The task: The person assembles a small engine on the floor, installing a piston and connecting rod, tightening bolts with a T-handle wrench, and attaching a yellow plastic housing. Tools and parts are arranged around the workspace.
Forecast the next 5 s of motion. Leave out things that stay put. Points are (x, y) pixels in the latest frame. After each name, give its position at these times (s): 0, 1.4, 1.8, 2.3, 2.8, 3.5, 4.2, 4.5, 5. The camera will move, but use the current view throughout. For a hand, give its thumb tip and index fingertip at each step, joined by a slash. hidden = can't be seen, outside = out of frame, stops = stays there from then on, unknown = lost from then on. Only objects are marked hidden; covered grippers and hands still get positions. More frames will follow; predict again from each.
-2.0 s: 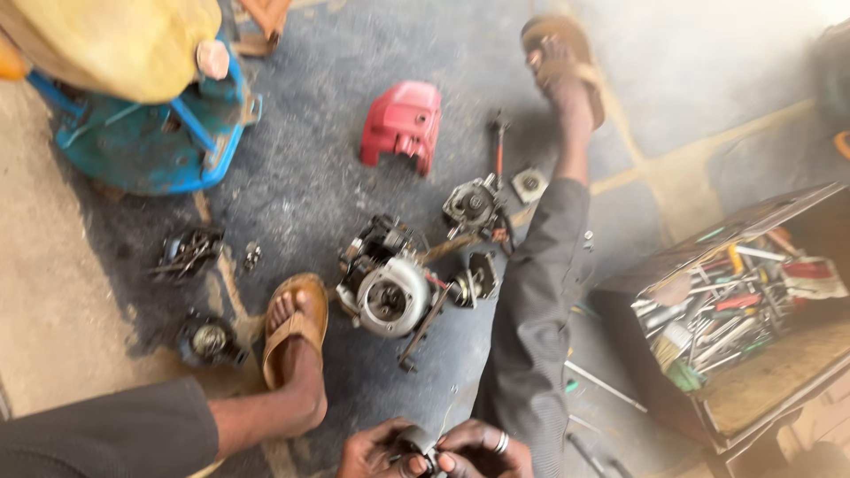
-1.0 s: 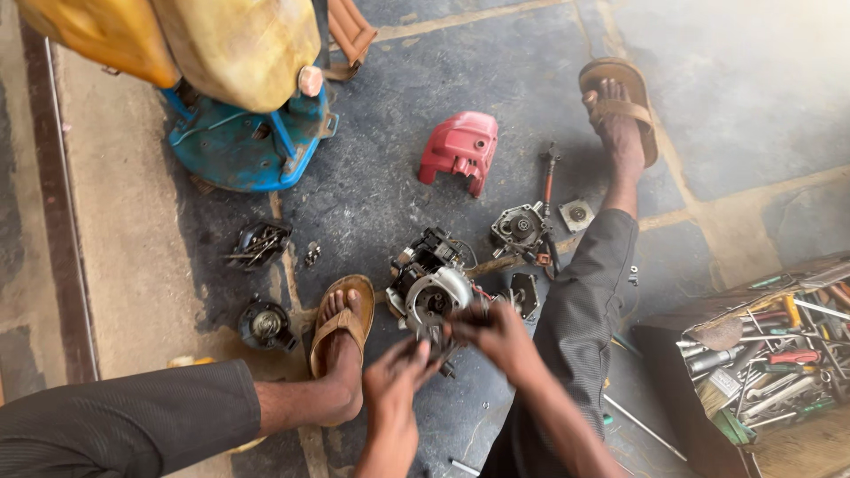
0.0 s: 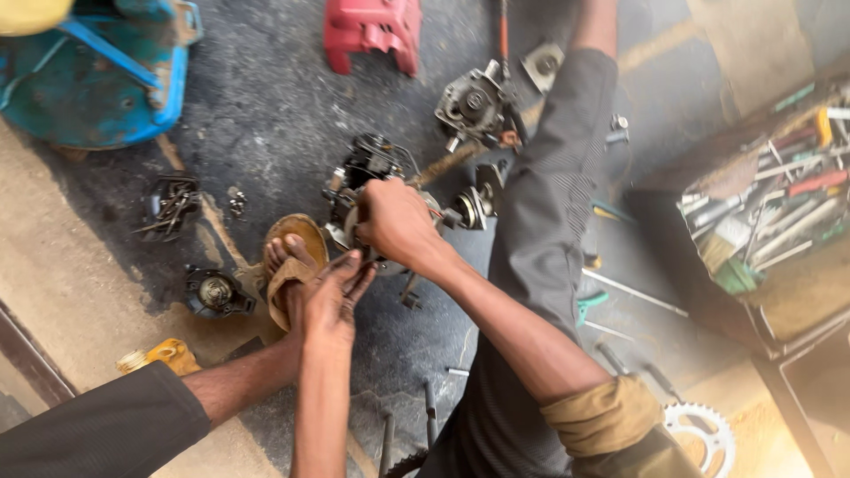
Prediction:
left hand: (354, 263)/(355, 257) (356, 265)/(356, 257) (360, 265)/(354, 253) (349, 271)/(337, 256) (348, 264)/(341, 251) (356, 258)/(349, 252) (392, 255)/(364, 234) (399, 246)/(368, 214) (409, 240)/(370, 226)
right hand: (365, 227)/(363, 217) (375, 209)/(372, 208) (361, 204)/(359, 205) (351, 205)/(350, 201) (337, 204)/(334, 204) (352, 209)/(348, 204) (376, 225)/(368, 211) (399, 229)/(394, 221) (390, 219)/(382, 215)

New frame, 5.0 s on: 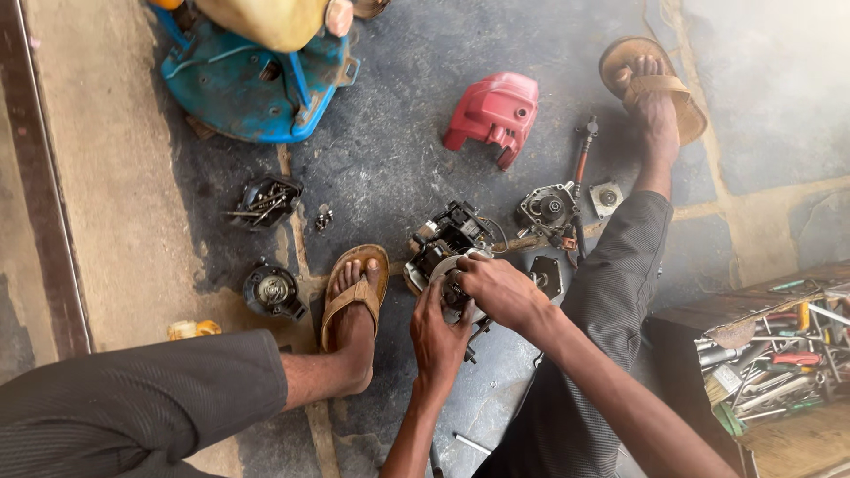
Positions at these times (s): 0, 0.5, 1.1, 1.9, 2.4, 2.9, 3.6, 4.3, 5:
right hand: (469, 278)/(460, 273) (472, 288)/(457, 263) (466, 296)/(468, 263) (472, 283)/(462, 268) (473, 291)/(462, 275) (463, 301)/(462, 298) (466, 302)/(460, 291) (471, 293)/(463, 293) (467, 295)/(443, 264)

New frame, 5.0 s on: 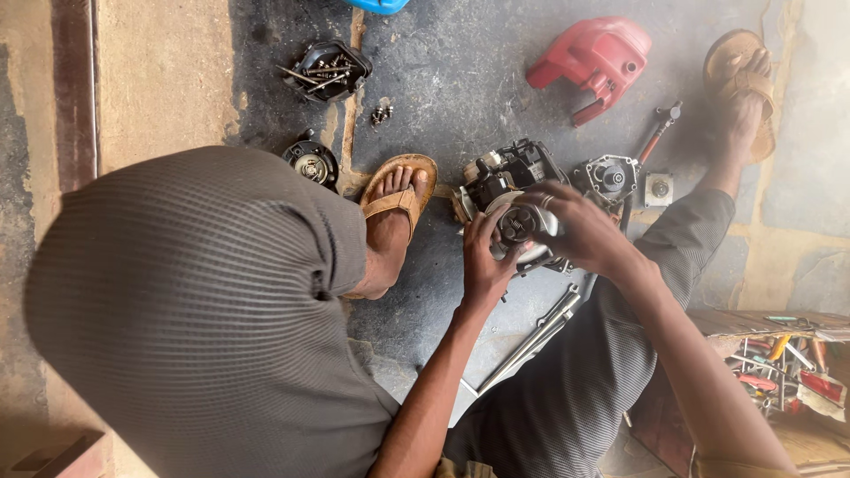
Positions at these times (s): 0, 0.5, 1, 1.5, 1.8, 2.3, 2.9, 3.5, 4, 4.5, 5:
round dark metal clutch assembly: (519, 224) (515, 226) (495, 222) (485, 228) (489, 226) (488, 224) (489, 223) (502, 231) (500, 231) (507, 233) (510, 230)
left hand: (534, 245)/(508, 205) (513, 239)/(507, 224) (476, 238)/(493, 223) (480, 236)/(496, 228) (485, 238)/(500, 230) (476, 237)/(495, 229) (451, 233)/(477, 215) (468, 238)/(492, 216) (478, 239)/(489, 229) (476, 246)/(496, 242) (491, 249)/(504, 233)
right hand: (526, 234)/(513, 197) (516, 240)/(502, 204) (498, 239)/(507, 226) (482, 219)/(484, 215) (478, 239)/(488, 224) (485, 237)/(490, 225) (506, 240)/(506, 227) (508, 241)/(512, 218) (516, 246)/(513, 226) (515, 243)/(513, 223) (518, 244)/(516, 212)

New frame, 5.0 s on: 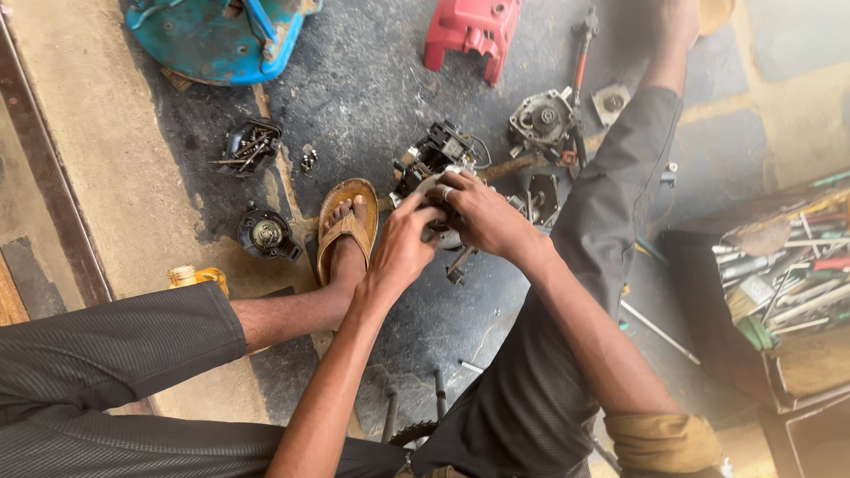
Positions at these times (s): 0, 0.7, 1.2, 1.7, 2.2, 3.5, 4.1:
left hand: (436, 238)/(442, 219) (438, 219)/(435, 208) (436, 221)/(441, 209) (437, 223)/(440, 209) (437, 221)/(439, 210) (424, 229)/(435, 210) (426, 236)/(432, 211)
right hand: (445, 225)/(428, 197) (448, 211)/(440, 195) (442, 203)/(444, 192) (442, 203)/(438, 180) (439, 202)/(437, 186) stops

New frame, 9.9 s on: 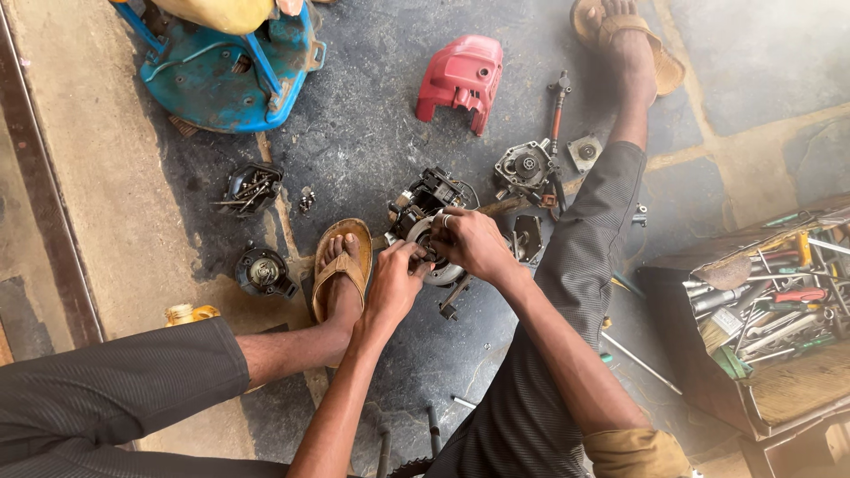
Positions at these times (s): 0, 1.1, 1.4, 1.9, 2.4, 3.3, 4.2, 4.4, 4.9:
right hand: (436, 245)/(439, 232) (437, 246)/(438, 233) (436, 245)/(439, 233) (436, 243)/(436, 230) (435, 245)/(437, 233) (436, 245)/(432, 229) (430, 247)/(433, 230) (434, 271)/(427, 248) (428, 269)/(425, 254)

